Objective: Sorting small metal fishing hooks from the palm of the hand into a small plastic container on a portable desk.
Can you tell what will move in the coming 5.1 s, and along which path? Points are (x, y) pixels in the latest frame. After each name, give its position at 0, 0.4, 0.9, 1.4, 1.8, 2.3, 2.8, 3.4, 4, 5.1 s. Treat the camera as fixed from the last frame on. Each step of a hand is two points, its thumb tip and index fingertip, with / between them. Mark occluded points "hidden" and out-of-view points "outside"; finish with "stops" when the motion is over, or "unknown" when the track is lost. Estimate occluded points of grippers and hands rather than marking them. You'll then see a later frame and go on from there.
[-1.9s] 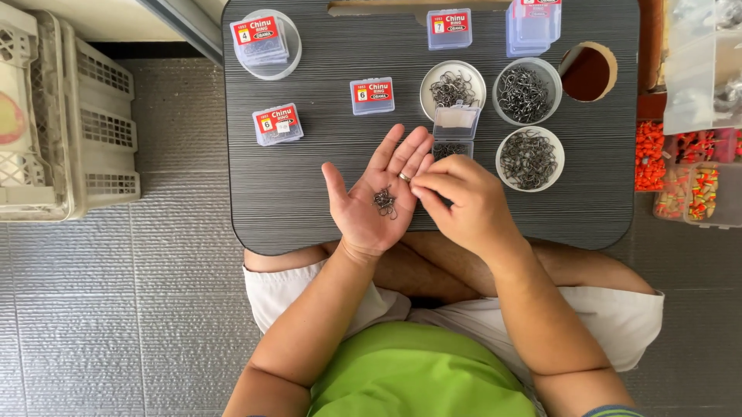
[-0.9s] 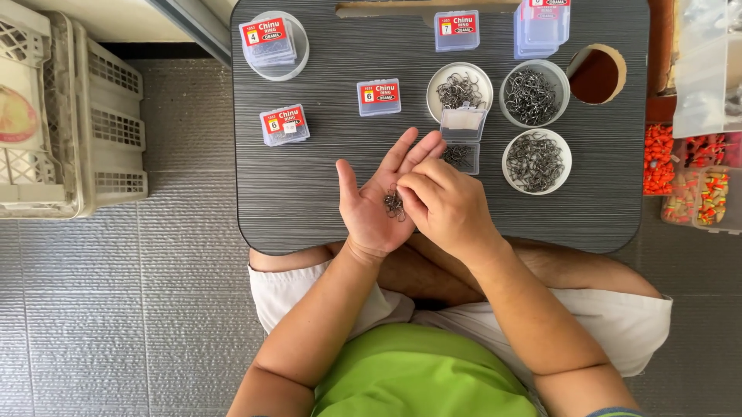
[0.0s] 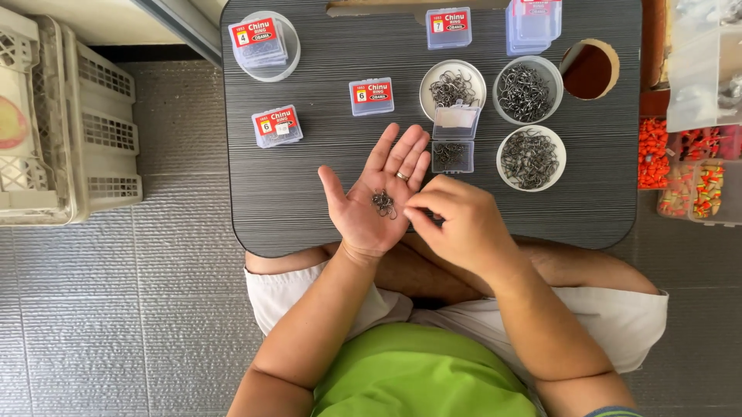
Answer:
right hand: (411, 204)/(409, 205) (394, 212)/(398, 212) (446, 181)/(443, 176) (472, 158)/(473, 149) (398, 185)/(384, 187) (392, 194)/(386, 193) (392, 198)/(392, 196) (401, 194)/(389, 192) (414, 183)/(408, 172) (463, 151)/(475, 118)

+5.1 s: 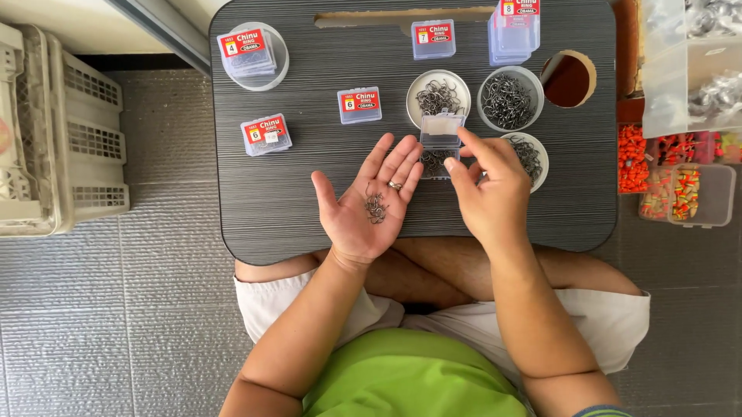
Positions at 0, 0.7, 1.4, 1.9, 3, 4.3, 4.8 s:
left hand: (306, 176)/(391, 134) (307, 180)/(392, 136) (310, 178)/(396, 137) (325, 171)/(404, 142) (311, 179)/(393, 135) stops
right hand: (450, 158)/(461, 127) (408, 185)/(405, 181) (448, 156)/(452, 141) (388, 179)/(377, 183) (418, 180)/(409, 175) (461, 158)/(458, 153) (390, 195)/(383, 194)

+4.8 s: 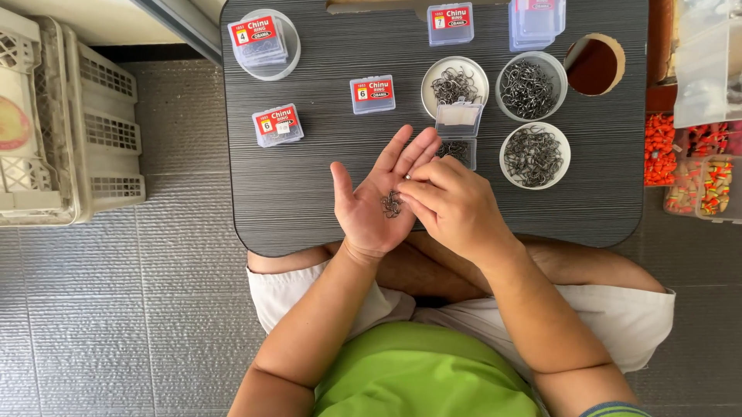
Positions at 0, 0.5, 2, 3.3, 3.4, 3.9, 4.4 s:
right hand: (404, 187)/(397, 186) (418, 176)/(414, 173) (404, 191)/(402, 191) (415, 185)/(411, 181) (442, 168)/(440, 165) (443, 172)/(438, 165) (407, 194)/(405, 194)

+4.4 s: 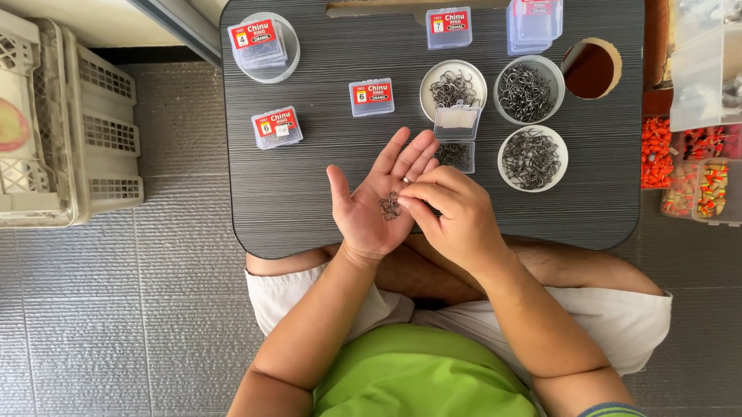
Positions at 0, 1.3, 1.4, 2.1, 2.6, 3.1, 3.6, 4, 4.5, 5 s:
right hand: (405, 195)/(403, 195) (399, 198)/(391, 193) (399, 196)/(393, 193) (400, 197)/(397, 195) (459, 167)/(451, 167) (422, 187)/(412, 179) (398, 202)/(395, 196) (400, 200)/(398, 200) (402, 196)/(403, 195) (398, 197)/(397, 193)

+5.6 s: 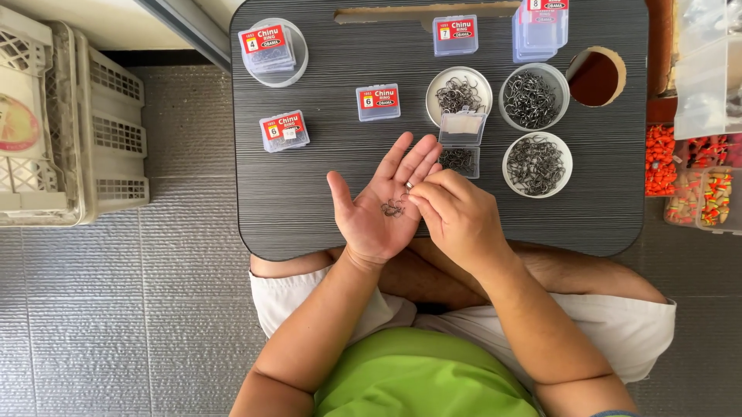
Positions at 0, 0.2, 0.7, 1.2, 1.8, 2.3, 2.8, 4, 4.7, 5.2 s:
right hand: (416, 192)/(412, 192) (422, 190)/(418, 188) (462, 163)/(459, 162) (415, 196)/(418, 189) (425, 183)/(427, 184) (447, 175)/(492, 127) (403, 208)/(401, 192) (483, 160)/(476, 153) (403, 201)/(400, 199) (420, 191)/(418, 191)

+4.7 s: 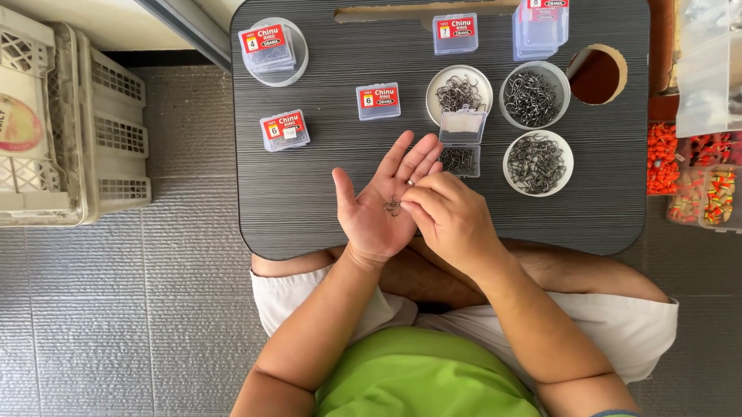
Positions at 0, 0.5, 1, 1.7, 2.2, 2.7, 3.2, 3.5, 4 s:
right hand: (405, 199)/(403, 197) (423, 189)/(420, 189) (474, 156)/(477, 148) (404, 201)/(403, 192) (434, 184)/(432, 181) (436, 188)/(433, 179) (406, 197)/(405, 190) (426, 188)/(423, 183) (473, 159)/(475, 152)

